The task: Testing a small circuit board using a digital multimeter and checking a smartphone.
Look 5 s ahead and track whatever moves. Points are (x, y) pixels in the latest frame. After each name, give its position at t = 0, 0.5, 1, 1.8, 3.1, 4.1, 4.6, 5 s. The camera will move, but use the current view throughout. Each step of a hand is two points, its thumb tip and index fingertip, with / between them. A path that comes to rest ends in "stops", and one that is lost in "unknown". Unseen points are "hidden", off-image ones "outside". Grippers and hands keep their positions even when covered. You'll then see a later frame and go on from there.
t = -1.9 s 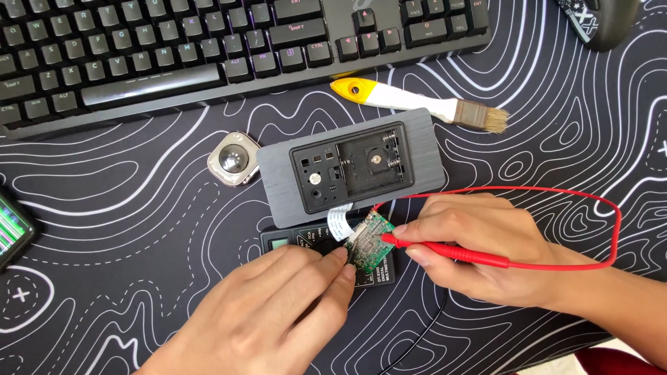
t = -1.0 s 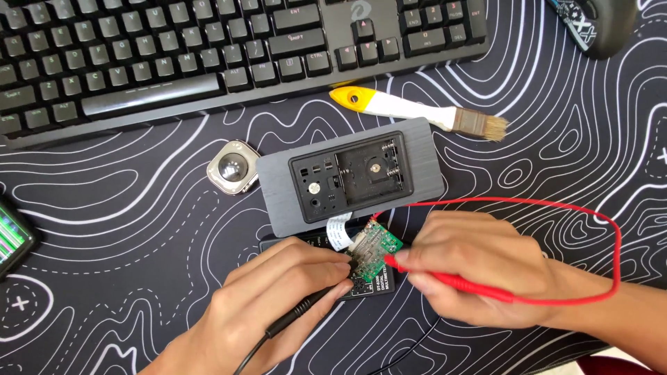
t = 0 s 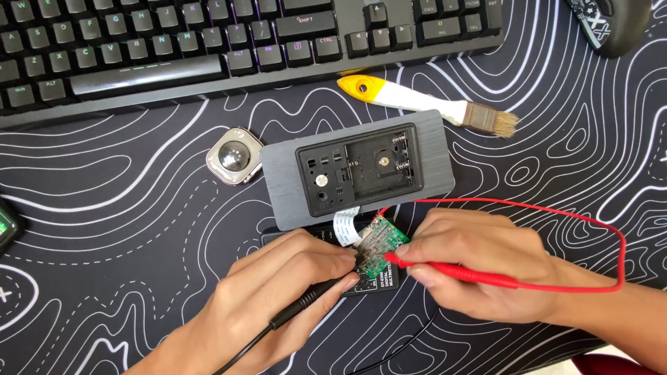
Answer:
red multimeter probe: (452, 271) (461, 259) (459, 259) (464, 270) (460, 268) (458, 256) (457, 260) (441, 251)
black multimeter probe: (311, 296) (308, 300) (306, 299) (310, 308) (312, 308) (318, 321) (327, 336) (334, 318)
small green circuit board: (380, 246) (376, 246) (376, 247) (377, 252) (377, 255) (383, 254) (384, 255) (385, 261)
left hand: (355, 287)/(349, 272) (350, 287)/(347, 280) (350, 278)/(347, 266) (352, 283)/(351, 272) (358, 283)/(353, 273) (365, 276)/(353, 272) (358, 282)/(358, 273) (366, 293)/(368, 271)
right hand: (411, 272)/(402, 258) (425, 261)/(410, 245) (424, 260)/(408, 243) (425, 271)/(411, 255) (425, 268)/(412, 259) (420, 255)/(406, 241) (416, 257)/(405, 240) (401, 255)/(404, 249)

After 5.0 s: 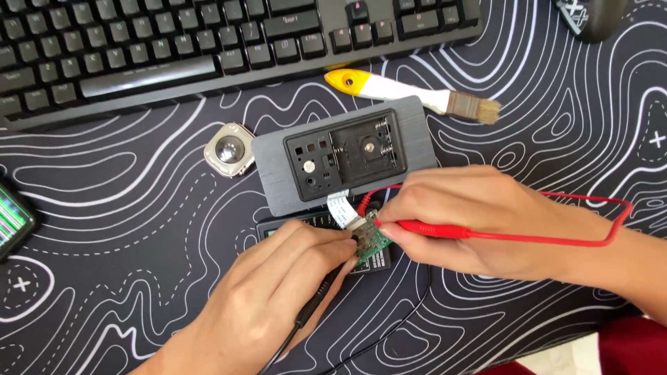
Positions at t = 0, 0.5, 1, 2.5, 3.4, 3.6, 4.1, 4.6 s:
black multimeter probe: (321, 292) (321, 295) (321, 299) (317, 299) (324, 294) (324, 290) (327, 306) (325, 307)
left hand: (352, 268)/(353, 248) (352, 258)/(346, 246) (349, 254)/(346, 247) (348, 253)/(337, 252) (346, 256)/(349, 243) (348, 255)/(349, 239) (344, 267)/(343, 249) (338, 255)/(338, 250)

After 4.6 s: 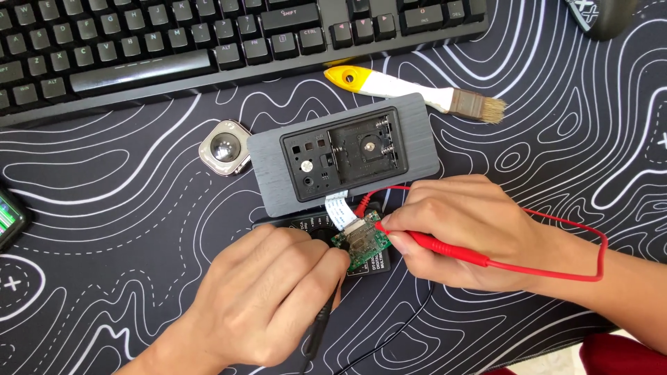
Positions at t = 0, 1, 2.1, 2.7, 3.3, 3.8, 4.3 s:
red multimeter probe: (431, 244) (431, 236) (441, 243) (448, 232) (448, 234) hidden hidden
black multimeter probe: (324, 316) (338, 284) (302, 312) (306, 311) (299, 312) (298, 308) (301, 301)
small green circuit board: (362, 241) (367, 241) (369, 237) (371, 237) (367, 238) (367, 229) (369, 228)
left hand: (338, 262)/(338, 256) (342, 263)/(344, 248) (352, 262)/(353, 241) (351, 258)/(353, 240) (344, 264)/(343, 247) (344, 252)/(342, 234) (344, 252)/(342, 235)
right hand: (390, 230)/(394, 228) (395, 234)/(398, 229) (399, 235)/(395, 226) (407, 227)/(401, 219) (401, 227)/(398, 220) unknown

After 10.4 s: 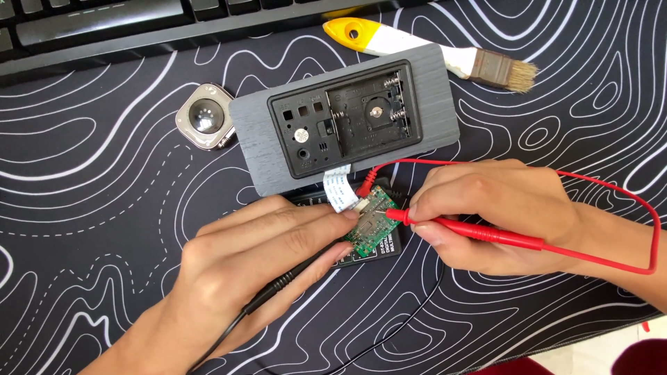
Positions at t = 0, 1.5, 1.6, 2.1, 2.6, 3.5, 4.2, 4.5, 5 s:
red multimeter probe: (466, 229) (463, 231) (464, 230) (463, 231) (464, 232) (464, 242) stops
black multimeter probe: (292, 274) (272, 278) (271, 279) (265, 278) (269, 292) hidden (273, 319) (270, 316) (273, 322)
left hand: (345, 256)/(356, 221) (326, 263)/(347, 236) (325, 263)/(346, 238) (323, 272)/(348, 248) (330, 272)/(352, 245) (349, 263)/(347, 244) (344, 263)/(336, 241) (344, 260)/(339, 237) (352, 271)/(348, 237)

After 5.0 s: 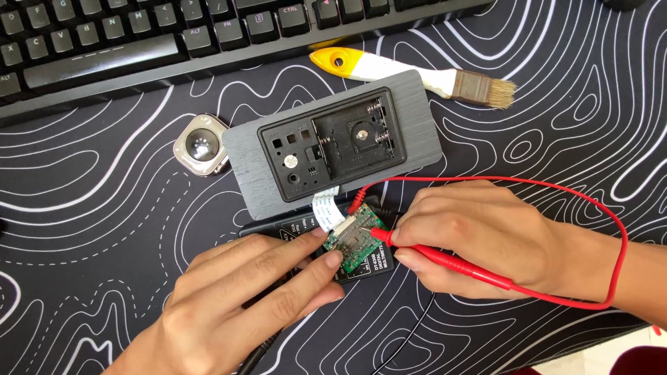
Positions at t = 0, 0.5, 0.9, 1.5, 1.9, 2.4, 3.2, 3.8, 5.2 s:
red multimeter probe: (443, 259) (441, 256) (450, 243) (465, 233) (474, 223) (472, 228) (463, 236) (468, 229) (461, 238)
black multimeter probe: (268, 342) (279, 349) (182, 337) (160, 263) stops
left hand: (341, 288)/(334, 256) (340, 314)/(319, 269) (198, 329)/(211, 248) (68, 324)/outside (3, 262)/outside outside outside outside outside
right hand: (400, 254)/(399, 242) (401, 253)/(398, 239) (409, 242)/(403, 229) (426, 231)/(421, 222) (433, 224)/(431, 224) (428, 229)/(426, 233) (431, 235)/(428, 223) (433, 229)/(426, 219) (429, 236)/(429, 218)

